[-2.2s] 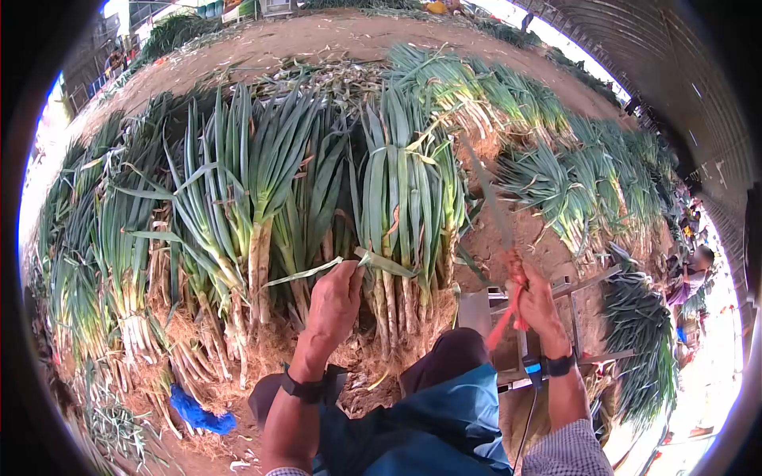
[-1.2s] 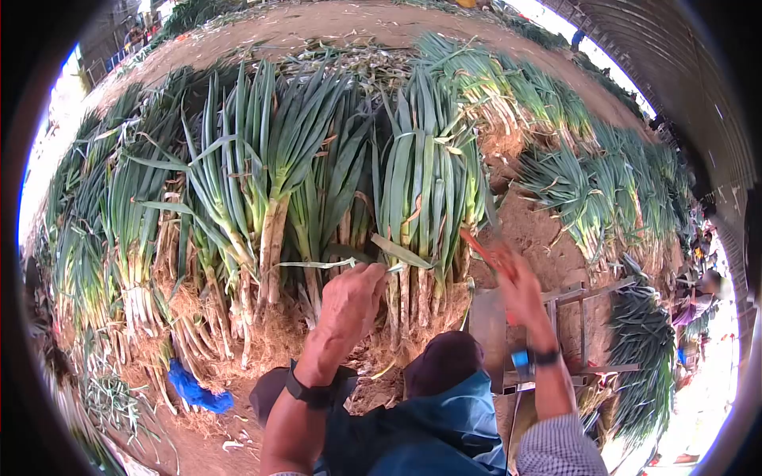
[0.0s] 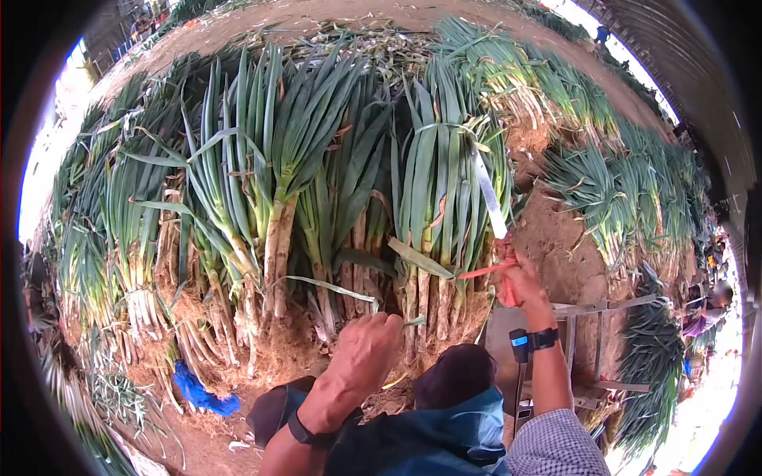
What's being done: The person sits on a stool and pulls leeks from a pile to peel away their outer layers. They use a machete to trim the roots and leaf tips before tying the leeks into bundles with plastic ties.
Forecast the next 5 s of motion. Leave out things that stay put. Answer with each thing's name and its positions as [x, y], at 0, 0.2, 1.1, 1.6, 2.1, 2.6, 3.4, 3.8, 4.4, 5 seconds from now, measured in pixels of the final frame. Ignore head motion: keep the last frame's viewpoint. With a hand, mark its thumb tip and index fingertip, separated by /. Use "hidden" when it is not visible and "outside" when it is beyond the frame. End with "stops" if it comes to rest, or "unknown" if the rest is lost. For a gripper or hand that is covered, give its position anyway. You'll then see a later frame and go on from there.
machete with red ribbon: [494, 212] [496, 187] [477, 168] [745, 210] [392, 212] [435, 131] hidden hidden hidden hidden
thin pale green leaf strip: [345, 292] [348, 283] [357, 304] [355, 316] [308, 323] [322, 290] [322, 321] [323, 340] [476, 462] outside
knotted green leek leaf tie: [445, 126] [445, 126] [445, 126] [445, 126] [445, 126] [445, 129] [445, 135] [489, 77] [555, 445] outside
left hand: [397, 335]/[393, 333] [395, 323]/[391, 324] [413, 353]/[413, 348] [422, 336]/[407, 340] [368, 345]/[366, 344] [378, 333]/[382, 324] [399, 355]/[397, 350] [387, 361]/[380, 345] [493, 445]/[488, 432] outside
right hand: [504, 265]/[502, 264] [520, 225]/[507, 224] [480, 187]/[482, 190] [693, 283]/[698, 271] [385, 256]/[388, 249] [425, 147]/[439, 146] [483, 127]/[482, 129] [687, 251]/[672, 261] [559, 469]/[557, 462] outside/[537, 474]

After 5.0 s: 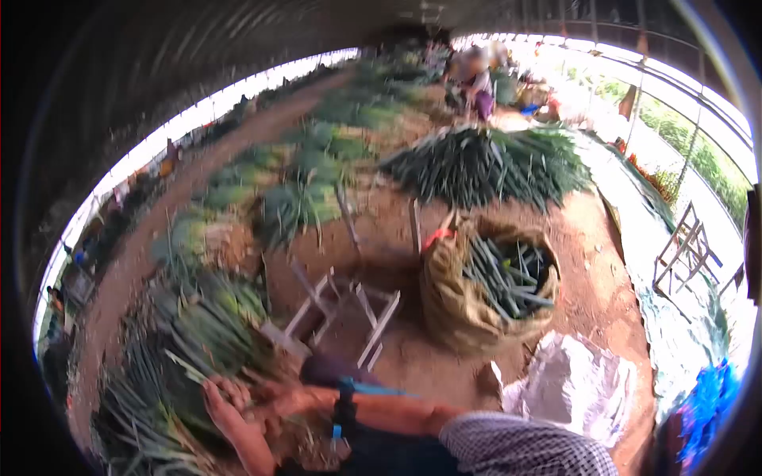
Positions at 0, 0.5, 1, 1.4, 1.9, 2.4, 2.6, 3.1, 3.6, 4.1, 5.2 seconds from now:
knotted green leek leaf tie: [220, 387] [228, 422] [237, 407] [245, 408] [247, 405] [259, 403] [267, 399] [263, 404] [252, 375] [231, 409] [222, 394]
left hand: [205, 382]/[219, 378] [177, 435]/[183, 434] [213, 429]/[214, 431] [261, 413]/[226, 380] [262, 404]/[260, 399] [262, 401]/[272, 410] [270, 404]/[279, 405] [272, 414]/[278, 417] [271, 411]/[278, 413] [229, 405]/[234, 396] [245, 404]/[255, 392]
right hand: [254, 404]/[235, 385] [260, 411]/[263, 411] [276, 387]/[262, 378] [274, 402]/[270, 397] [244, 405]/[243, 400] [261, 405]/[258, 395] [275, 402]/[277, 393] [282, 393]/[274, 386] [271, 348]/[264, 343] [284, 414]/[280, 406] [273, 417]/[266, 404]

